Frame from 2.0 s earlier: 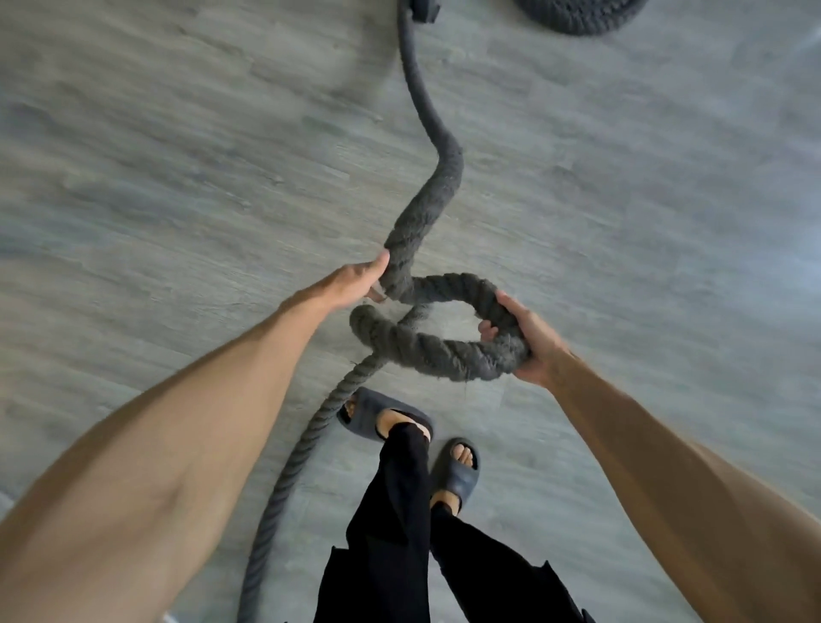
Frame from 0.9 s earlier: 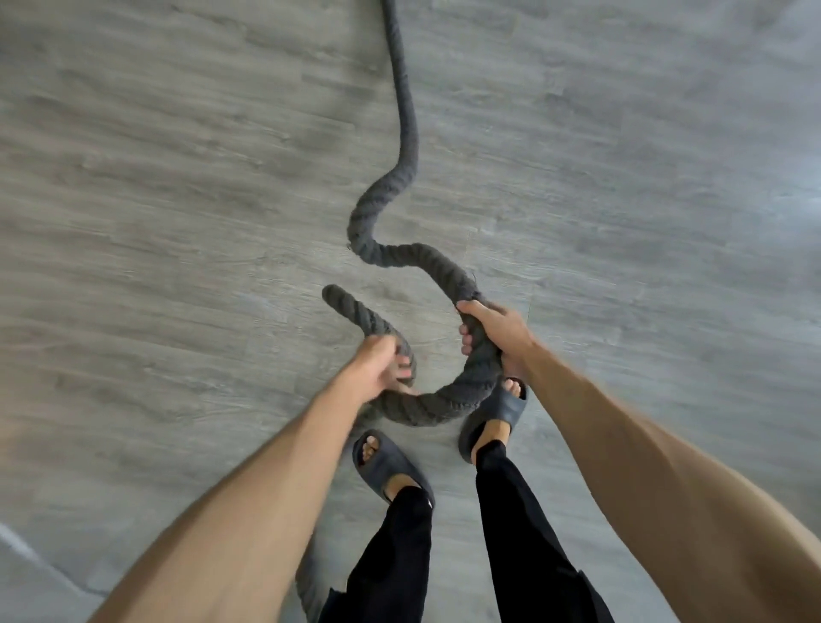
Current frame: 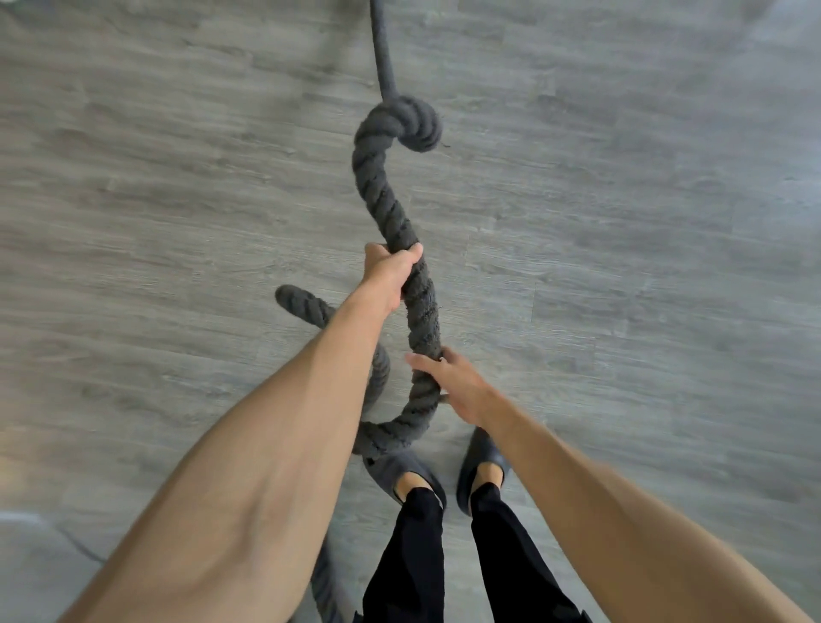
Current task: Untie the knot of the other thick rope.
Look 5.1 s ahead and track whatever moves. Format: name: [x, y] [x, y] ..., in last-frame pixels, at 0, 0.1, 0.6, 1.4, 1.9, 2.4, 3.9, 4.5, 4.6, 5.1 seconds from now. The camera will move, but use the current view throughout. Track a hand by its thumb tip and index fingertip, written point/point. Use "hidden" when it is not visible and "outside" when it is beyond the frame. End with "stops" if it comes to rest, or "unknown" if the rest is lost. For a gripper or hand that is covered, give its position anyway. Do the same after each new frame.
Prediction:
thick dark gray rope: [421, 315] [419, 309] [442, 283] [462, 400] [480, 463] [414, 533] outside outside outside outside
left hand: [422, 246]/[401, 251] [433, 260]/[402, 253] [448, 235]/[419, 242] [430, 410]/[429, 422] [426, 519]/[435, 479] [428, 557]/[397, 531] outside outside outside outside
right hand: [405, 356]/[419, 358] [390, 332]/[418, 325] [403, 282]/[402, 301] [447, 363]/[460, 376] [457, 390]/[455, 389] [397, 494]/[404, 503] outside outside outside outside

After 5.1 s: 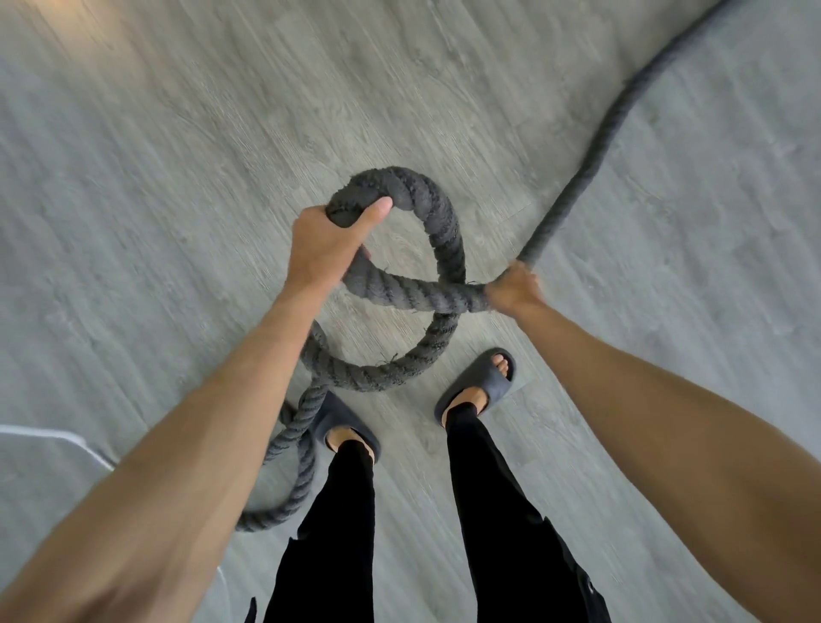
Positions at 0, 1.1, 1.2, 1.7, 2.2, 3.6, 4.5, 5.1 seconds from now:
thick dark gray rope: [417, 294] [427, 292] [429, 300] [452, 396] [365, 411] [193, 582] outside outside
left hand: [392, 205]/[361, 245] [380, 290]/[358, 328] [392, 306]/[371, 346] [433, 418]/[400, 421] [351, 395]/[345, 410] [228, 555]/[209, 541] outside outside
right hand: [486, 293]/[493, 277] [501, 267]/[551, 267] [503, 274]/[546, 273] [472, 329]/[488, 349] [380, 356]/[384, 364] outside/[161, 601] outside outside

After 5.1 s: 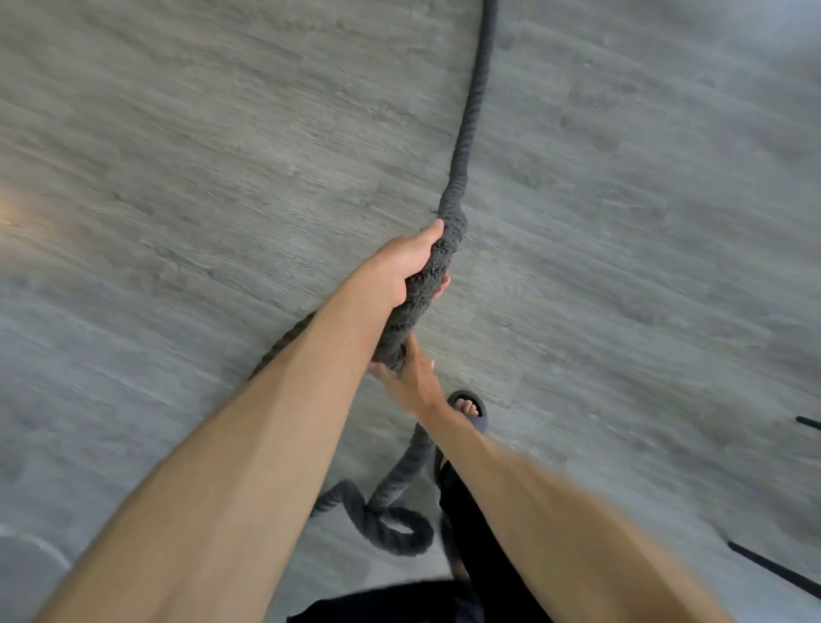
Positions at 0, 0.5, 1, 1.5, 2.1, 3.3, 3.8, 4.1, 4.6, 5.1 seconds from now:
thick dark gray rope: [417, 295] [329, 329] [268, 453] [321, 464] [391, 499] [379, 448] [416, 525] [422, 537] [490, 500] [434, 496]
left hand: [445, 221]/[445, 263] [366, 273]/[363, 289] [294, 403]/[290, 429] [318, 380]/[321, 415] [380, 482]/[378, 508] [407, 358]/[415, 373] [475, 559]/[456, 540] [491, 523]/[471, 510] [465, 465]/[462, 448] [399, 421]/[399, 421]
right hand: [365, 364]/[388, 349] [292, 388]/[277, 412] [273, 439]/[233, 455] [250, 543]/[311, 512] [444, 481]/[418, 471] [404, 521]/[409, 522] [455, 560]/[425, 581] [470, 576]/[458, 573] [473, 609]/[452, 580] [537, 564]/[518, 558]

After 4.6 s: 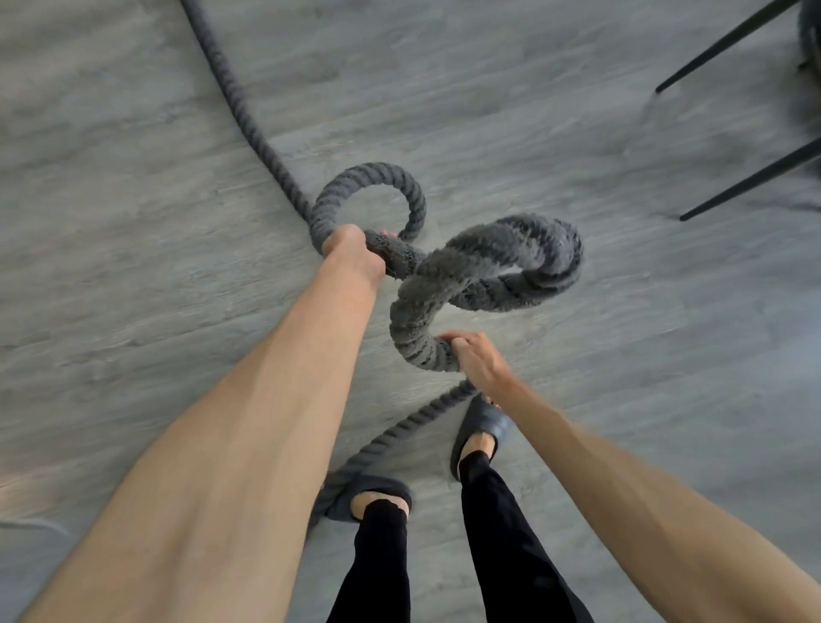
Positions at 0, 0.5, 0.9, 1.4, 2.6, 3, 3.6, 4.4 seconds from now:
thick dark gray rope: [404, 259] [364, 294] [352, 345] [445, 291] [412, 56] [398, 70] [398, 70] outside
left hand: [348, 234]/[352, 238] [279, 248]/[291, 258] [303, 289]/[308, 301] [441, 265]/[446, 306] outside [350, 17]/[355, 29] [363, 218]/[345, 236] [324, 7]/[310, 15]
right hand: [452, 344]/[429, 345] [470, 272]/[463, 288] [506, 269]/[502, 289] [526, 224]/[492, 235] outside [443, 34]/[442, 40] [423, 219]/[424, 219] outside

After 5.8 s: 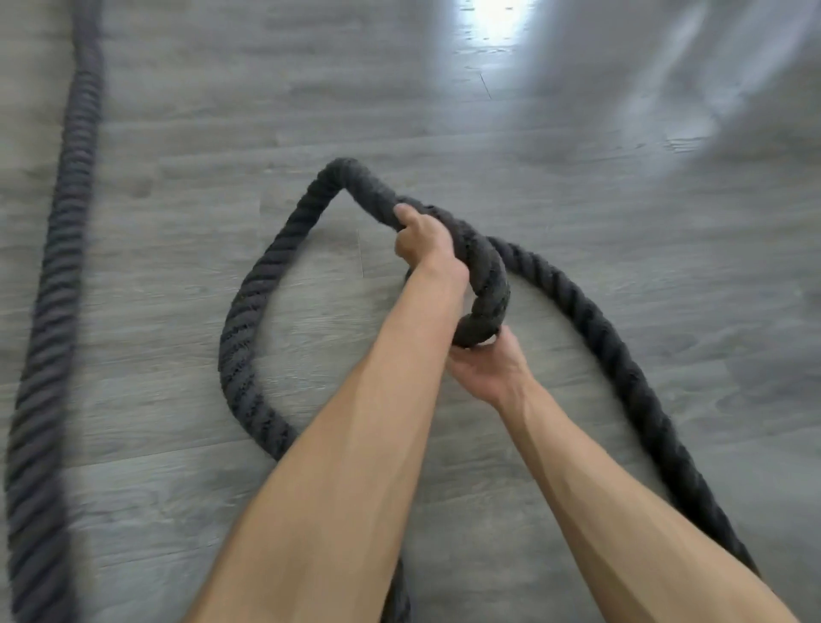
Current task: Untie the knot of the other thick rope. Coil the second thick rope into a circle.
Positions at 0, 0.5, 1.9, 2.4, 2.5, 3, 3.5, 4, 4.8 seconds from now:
thick dark gray rope: [366, 193] [368, 222] [317, 276] [317, 276] [317, 276] [317, 276] [317, 276] [588, 116] [589, 88]
left hand: [407, 208]/[425, 228] [409, 302]/[377, 270] [515, 315]/[501, 323] outside outside outside outside/[617, 2] [568, 45]/[572, 40] [529, 62]/[530, 72]
right hand: [476, 314]/[440, 321] [560, 206]/[596, 143] [601, 279]/[604, 305] outside outside outside [653, 15]/[654, 27] [582, 69]/[584, 61] [540, 72]/[537, 38]

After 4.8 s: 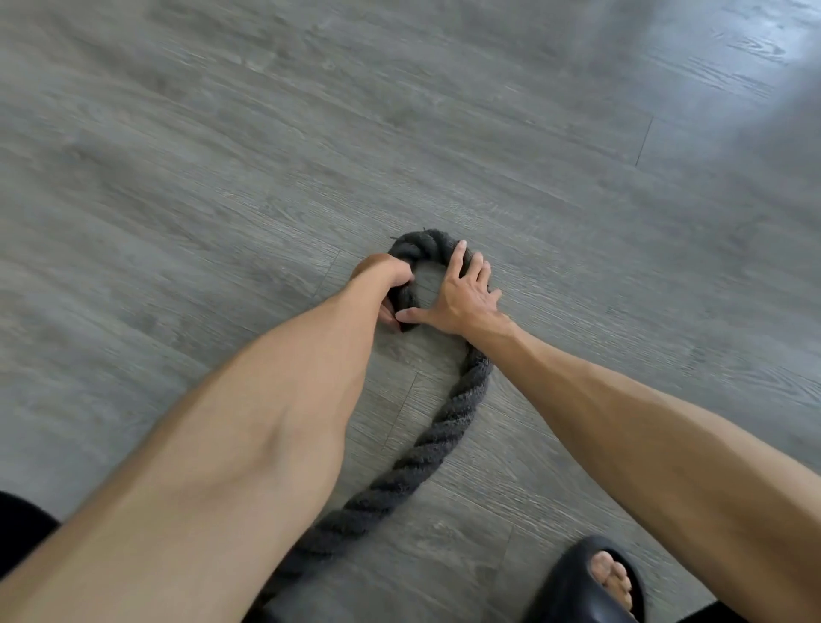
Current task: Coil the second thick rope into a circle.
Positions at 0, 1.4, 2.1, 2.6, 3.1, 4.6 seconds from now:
thick dark gray rope: [464, 392] [433, 288] [398, 384] [399, 381] [391, 372] [376, 414]
left hand: [411, 284]/[392, 305] [416, 310]/[355, 286] [372, 336]/[372, 280] [370, 333]/[333, 295] [356, 338]/[286, 299] [344, 350]/[309, 304]
right hand: [397, 321]/[465, 244] [398, 324]/[464, 287] [381, 344]/[390, 283] [396, 345]/[456, 315] [393, 328]/[434, 288] [365, 343]/[375, 279]

